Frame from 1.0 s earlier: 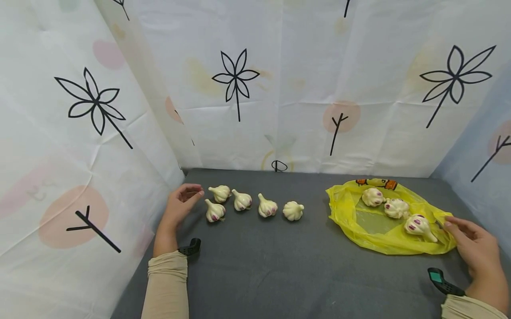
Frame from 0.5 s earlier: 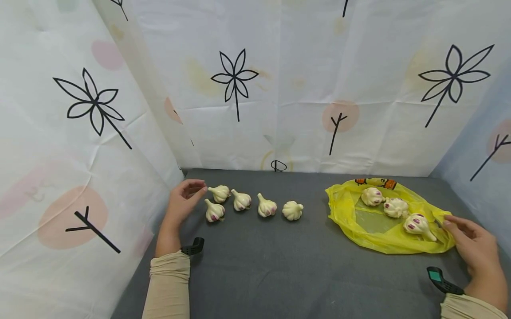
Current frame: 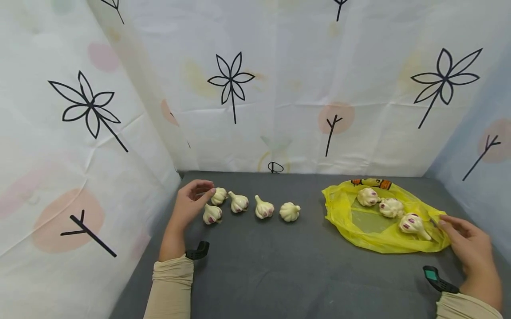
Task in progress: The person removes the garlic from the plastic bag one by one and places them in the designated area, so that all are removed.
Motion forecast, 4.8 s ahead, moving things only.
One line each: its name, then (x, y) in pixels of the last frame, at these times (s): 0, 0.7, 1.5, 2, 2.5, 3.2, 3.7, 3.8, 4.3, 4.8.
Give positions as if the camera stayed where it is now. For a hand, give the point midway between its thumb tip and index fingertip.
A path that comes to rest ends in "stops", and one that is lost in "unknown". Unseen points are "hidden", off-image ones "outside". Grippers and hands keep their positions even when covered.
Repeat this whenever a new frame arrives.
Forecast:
left hand: (213, 188) (251, 185) (309, 188) (342, 188) (362, 186) (373, 184) (370, 186) (369, 187) (367, 190) (367, 195)

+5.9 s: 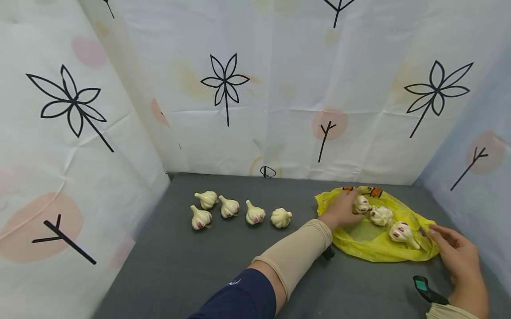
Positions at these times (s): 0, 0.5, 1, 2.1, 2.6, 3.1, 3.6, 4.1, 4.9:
white garlic bulb: (361, 205) (361, 206) (362, 201) (336, 197) (299, 206) (264, 211) (242, 211) (237, 216) (235, 225)
left hand: (365, 203) (365, 207) (364, 202) (338, 199) (301, 209) (265, 214) (247, 211) (241, 219) (240, 229)

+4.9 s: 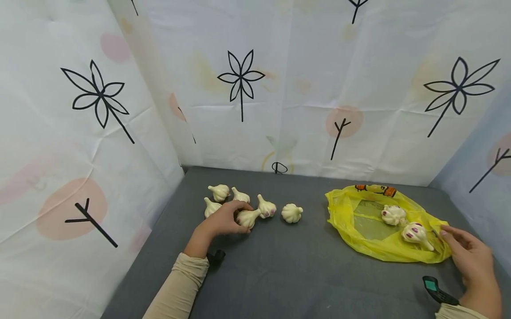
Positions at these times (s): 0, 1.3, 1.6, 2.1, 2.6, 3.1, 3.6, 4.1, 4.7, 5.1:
left hand: (251, 222) (249, 220) (250, 221) (248, 221) (247, 221) (249, 221) (260, 219) (284, 217) (312, 212) (330, 208)

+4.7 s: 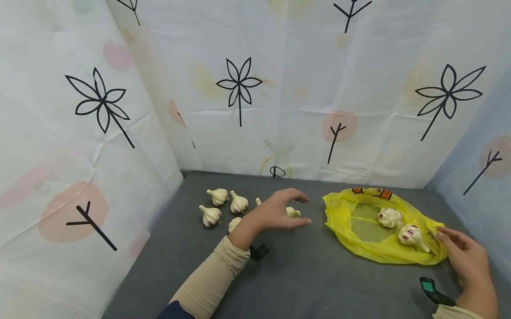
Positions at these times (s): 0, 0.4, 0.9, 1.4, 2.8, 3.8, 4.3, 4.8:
left hand: (310, 214) (326, 209) (348, 209) (369, 213) (398, 233) (409, 232) (412, 236) (412, 240)

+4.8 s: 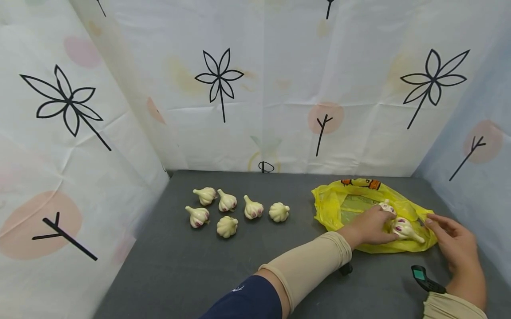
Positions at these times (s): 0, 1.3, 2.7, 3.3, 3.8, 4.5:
purple-streaked garlic bulb: (403, 229) (399, 227) (393, 231) (381, 230) (372, 226) (332, 228)
left hand: (400, 230) (397, 235) (396, 236) (385, 234) (377, 231) (334, 231)

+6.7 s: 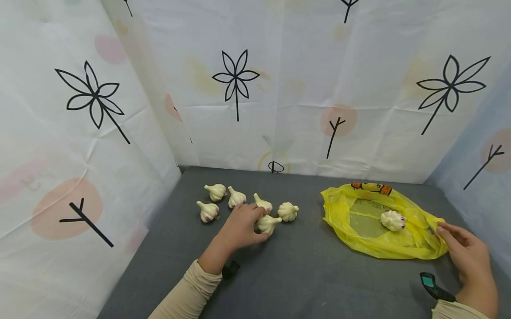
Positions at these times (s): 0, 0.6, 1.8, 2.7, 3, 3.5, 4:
left hand: (267, 226) (264, 228) (279, 222) (318, 235) (331, 239) (348, 237) (362, 230)

